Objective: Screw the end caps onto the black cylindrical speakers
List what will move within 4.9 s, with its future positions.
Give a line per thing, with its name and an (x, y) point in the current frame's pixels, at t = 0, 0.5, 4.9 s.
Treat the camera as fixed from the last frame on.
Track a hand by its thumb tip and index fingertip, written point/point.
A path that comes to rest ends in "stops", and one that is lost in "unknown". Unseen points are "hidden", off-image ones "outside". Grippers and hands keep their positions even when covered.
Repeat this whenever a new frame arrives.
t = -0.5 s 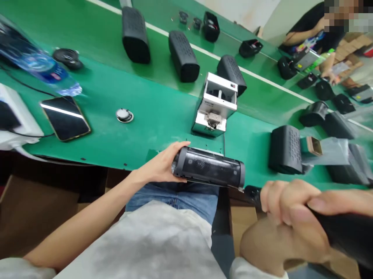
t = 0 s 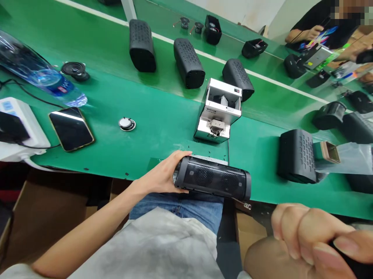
black electric screwdriver: (340, 201) (334, 135) (255, 182)

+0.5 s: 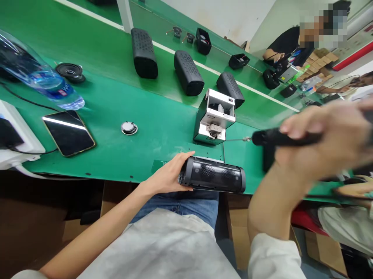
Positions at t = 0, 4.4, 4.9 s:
black electric screwdriver: (303, 136) (248, 177) (244, 178)
black cylindrical speaker: (212, 175) hidden (251, 39)
right hand: (351, 104)/(348, 120) (254, 169)/(244, 165) (249, 168)/(241, 163)

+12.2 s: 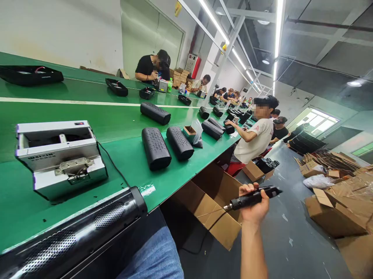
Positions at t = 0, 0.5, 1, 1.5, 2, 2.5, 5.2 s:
black electric screwdriver: (252, 198) (246, 192) (206, 206) (198, 201) (162, 174) (77, 111) (35, 117)
black cylindrical speaker: (73, 240) (73, 240) (73, 240) (73, 240) (73, 240) (81, 239) (85, 236)
right hand: (261, 187)/(252, 181) (253, 184)/(246, 182) (203, 212)/(202, 199) (214, 221)/(202, 211) unknown

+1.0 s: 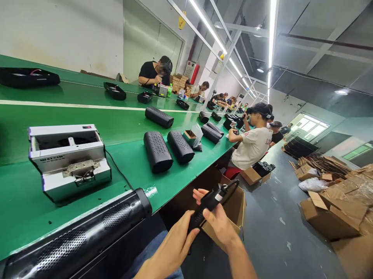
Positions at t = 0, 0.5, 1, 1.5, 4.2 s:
black electric screwdriver: (207, 206) (200, 202) (167, 175) (97, 116) (65, 122)
black cylindrical speaker: (82, 240) (82, 240) (82, 240) (89, 239) (92, 236)
left hand: (195, 227)/(200, 214) (189, 223)/(192, 211) outside outside/(9, 246) outside/(27, 244)
right hand: (205, 211)/(203, 200) (216, 220)/(203, 211) unknown

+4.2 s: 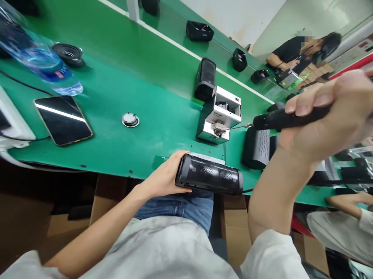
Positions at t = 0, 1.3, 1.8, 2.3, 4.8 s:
black electric screwdriver: (309, 113) (283, 134) (275, 134) (265, 134) (289, 147)
right hand: (342, 73)/(342, 87) (309, 77)/(320, 123) unknown

